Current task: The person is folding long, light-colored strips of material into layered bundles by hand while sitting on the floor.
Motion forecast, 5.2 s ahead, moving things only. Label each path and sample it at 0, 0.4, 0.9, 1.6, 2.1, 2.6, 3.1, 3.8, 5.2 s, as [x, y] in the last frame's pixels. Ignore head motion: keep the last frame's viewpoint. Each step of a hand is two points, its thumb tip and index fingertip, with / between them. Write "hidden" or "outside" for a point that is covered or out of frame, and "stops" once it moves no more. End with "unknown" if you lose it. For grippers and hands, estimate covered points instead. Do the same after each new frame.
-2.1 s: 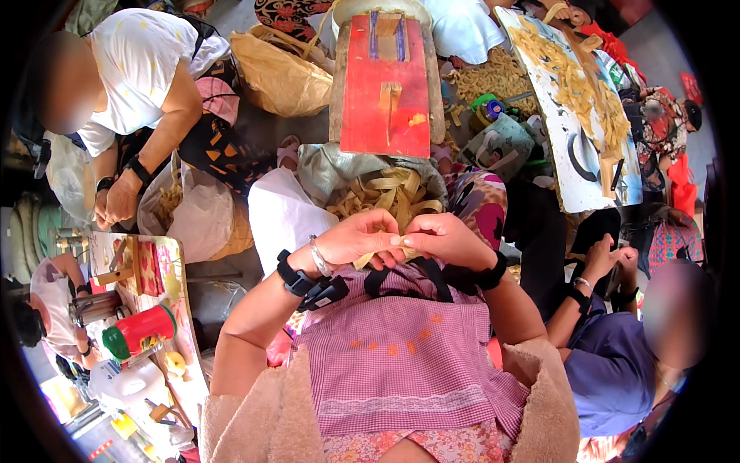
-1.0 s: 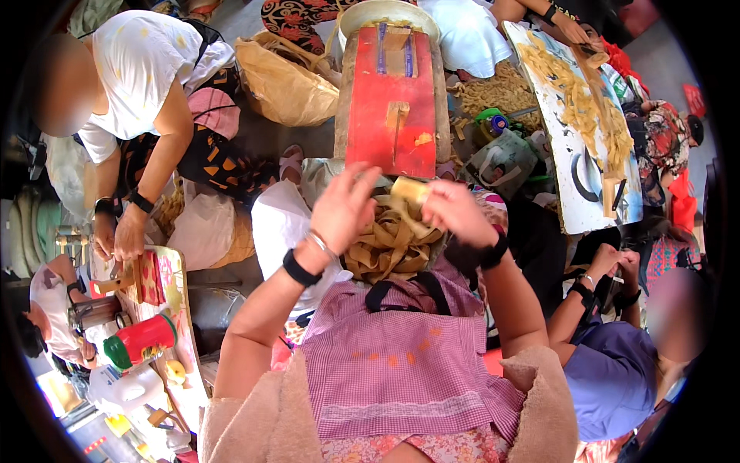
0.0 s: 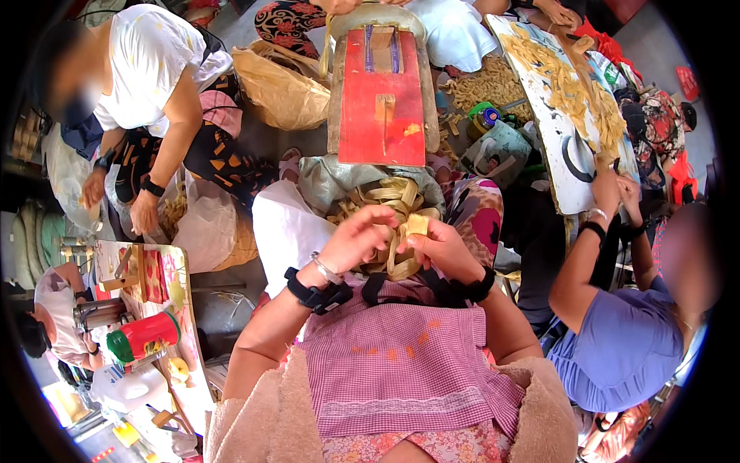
long pale yellow strip: [415, 228] [413, 241] [402, 246] [407, 249] [404, 247] [399, 129] [396, 210] [413, 213] [396, 238]
left hand: [386, 225]/[395, 226] [401, 249]/[405, 236] [394, 243]/[393, 235] [381, 252]/[381, 263] [393, 241]/[389, 241] [373, 125]/[371, 122] [374, 208]/[393, 190] [403, 236]/[416, 219] [395, 235]/[392, 225]
right hand: [410, 241]/[404, 235] [420, 229]/[412, 232] [411, 251]/[403, 243] [435, 242]/[432, 246] [418, 240]/[416, 243] [415, 132]/[416, 138] [402, 215]/[395, 224] [408, 234]/[404, 216] [406, 244]/[398, 237]

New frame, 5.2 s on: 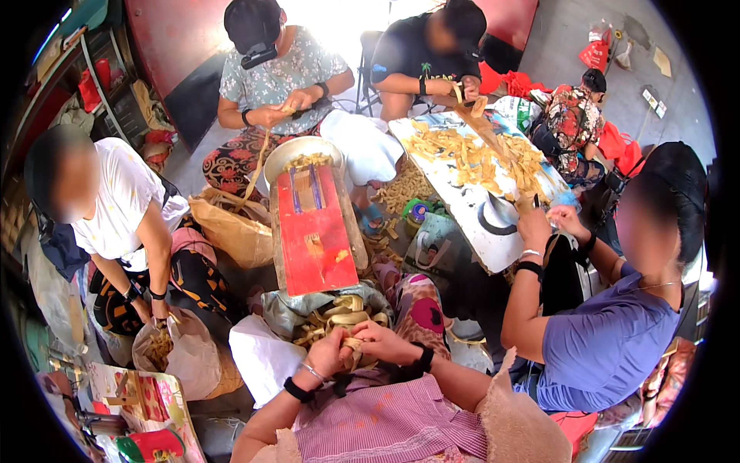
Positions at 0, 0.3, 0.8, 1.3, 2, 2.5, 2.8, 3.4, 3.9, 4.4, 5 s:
long pale yellow strip: [351, 345] [360, 340] [357, 343] [355, 347] [351, 266] [344, 336] [351, 341] [356, 328] [365, 330] [356, 346] [358, 350]
left hand: [351, 343]/[346, 336] [352, 341]/[351, 348] [334, 346]/[340, 352] [341, 352]/[336, 353] [309, 299]/[304, 295] [304, 327]/[308, 314] [341, 354]/[339, 329] [352, 350]/[360, 355] [347, 348]/[351, 341] [353, 345]/[351, 340] [354, 345]/[357, 334]
right hand: [360, 347]/[352, 344] [365, 337]/[360, 343] [378, 334]/[378, 337] [368, 338]/[370, 340] [357, 278]/[362, 267] [367, 349]/[362, 356] [363, 341]/[360, 349] [364, 343]/[345, 323] [364, 336]/[356, 342] [356, 349]/[354, 337] [361, 346]/[348, 346]

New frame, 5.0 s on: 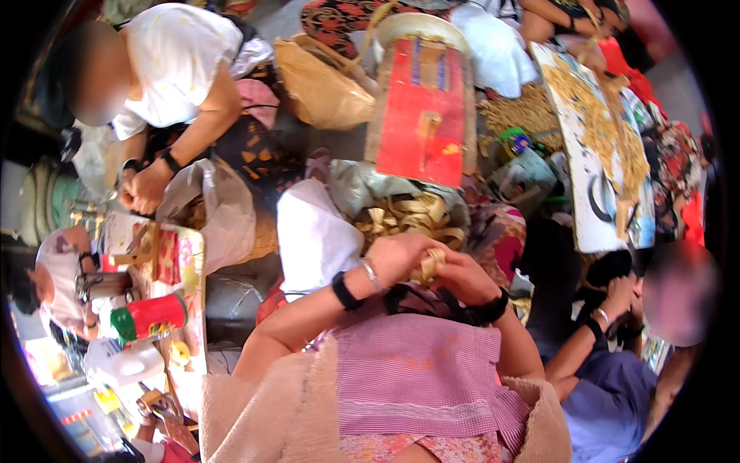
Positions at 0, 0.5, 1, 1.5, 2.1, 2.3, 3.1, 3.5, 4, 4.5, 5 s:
long pale yellow strip: [430, 265] [433, 260] [435, 268] [434, 258] [448, 151] [472, 171] [441, 254] [435, 249] [428, 264] [422, 270] [426, 277]
left hand: [428, 256]/[436, 246] [411, 257]/[403, 265] [432, 261]/[427, 258] [413, 263]/[409, 259] [402, 137]/[392, 135] [403, 177]/[399, 177] [414, 258]/[420, 249] [405, 254]/[408, 244] [401, 252]/[402, 270] [412, 257]/[431, 245] [401, 270]/[426, 261]
right hand: [437, 262]/[420, 255] [460, 259]/[456, 265] [445, 259]/[442, 267] [454, 250]/[453, 255] [456, 152]/[460, 146] [462, 179]/[463, 181] [427, 265]/[425, 269] [427, 257]/[426, 250] [413, 274]/[403, 277] [424, 276]/[415, 278] [430, 290]/[419, 284]

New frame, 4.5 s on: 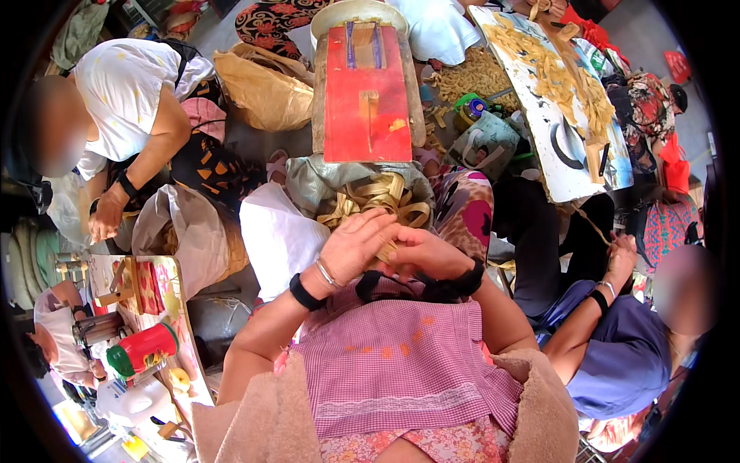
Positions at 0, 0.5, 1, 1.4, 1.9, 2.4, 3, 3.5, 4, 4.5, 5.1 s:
long pale yellow strip: [388, 251] [393, 258] [403, 220] [378, 234] [393, 233] [397, 235] [381, 229] [388, 244] [400, 260] [393, 242] [404, 136]
left hand: [377, 240]/[393, 224] [367, 255]/[389, 242] [370, 245]/[380, 242] [362, 226]/[373, 237] [386, 244]/[388, 231] [394, 239]/[392, 228] [364, 229]/[376, 226] [375, 224]/[379, 224] [394, 249]/[393, 251] [376, 243]/[368, 241] [350, 138]/[345, 137]
right hand: [392, 257]/[383, 261] [398, 270]/[388, 266] [440, 253]/[415, 242] [392, 247]/[392, 238] [394, 228]/[387, 237] [403, 246]/[400, 234] [389, 229]/[378, 226] [410, 240]/[407, 246] [401, 250]/[403, 253] [413, 236]/[414, 239] [414, 136]/[417, 141]

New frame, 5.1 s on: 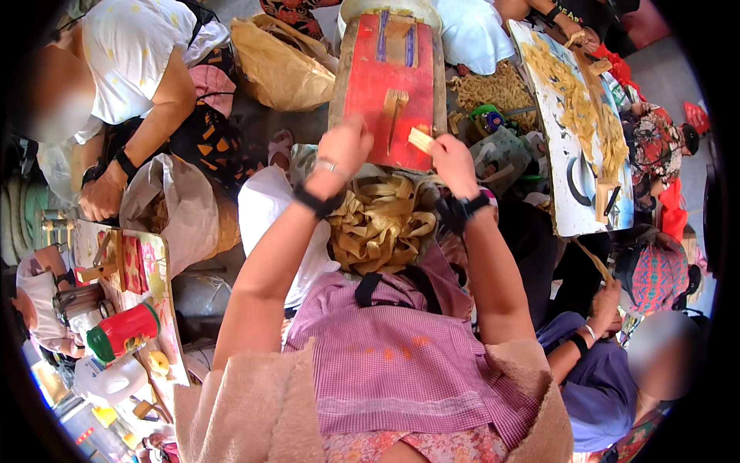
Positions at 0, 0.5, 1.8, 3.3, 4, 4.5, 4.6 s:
long pale yellow strip: [422, 141] [405, 233] [395, 244] [401, 196] [387, 225] [399, 234] [400, 237]
left hand: [367, 136]/[362, 133] [358, 224]/[364, 213] [387, 239]/[382, 235] [363, 200]/[368, 191] [355, 215]/[371, 197] [381, 239]/[389, 238] [390, 249]/[397, 241]
right hand: [433, 144]/[434, 149] [421, 254]/[408, 251] [399, 251]/[390, 238] [426, 201]/[428, 201] [404, 244]/[399, 252] [399, 246]/[390, 240] [403, 243]/[390, 244]

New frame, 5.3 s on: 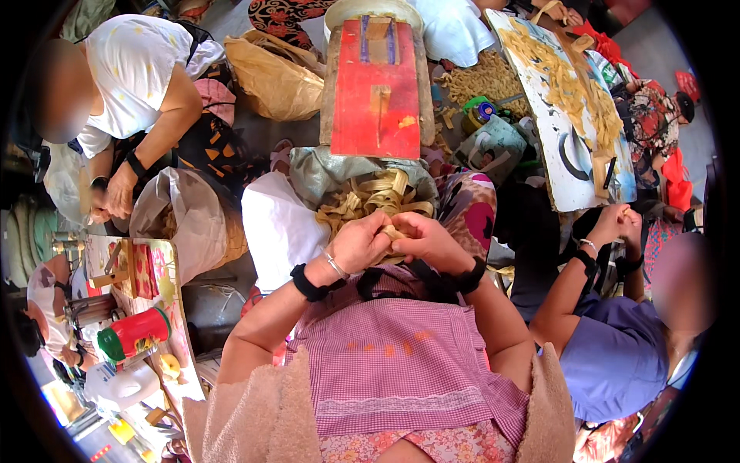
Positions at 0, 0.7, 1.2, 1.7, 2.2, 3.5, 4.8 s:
long pale yellow strip: [392, 233] [395, 231] [392, 231] [393, 248] [394, 156] hidden hidden
left hand: [388, 236]/[389, 228] [384, 245]/[384, 240] [363, 223]/[367, 234] [376, 245]/[371, 243] [364, 164]/[364, 158] [372, 205]/[376, 196] [394, 255]/[403, 219]
right hand: [398, 236]/[390, 226] [406, 232]/[391, 230] [424, 235]/[417, 236] [417, 236]/[412, 234] [420, 160]/[412, 153] [440, 197]/[435, 196] [654, 315]/[654, 283]

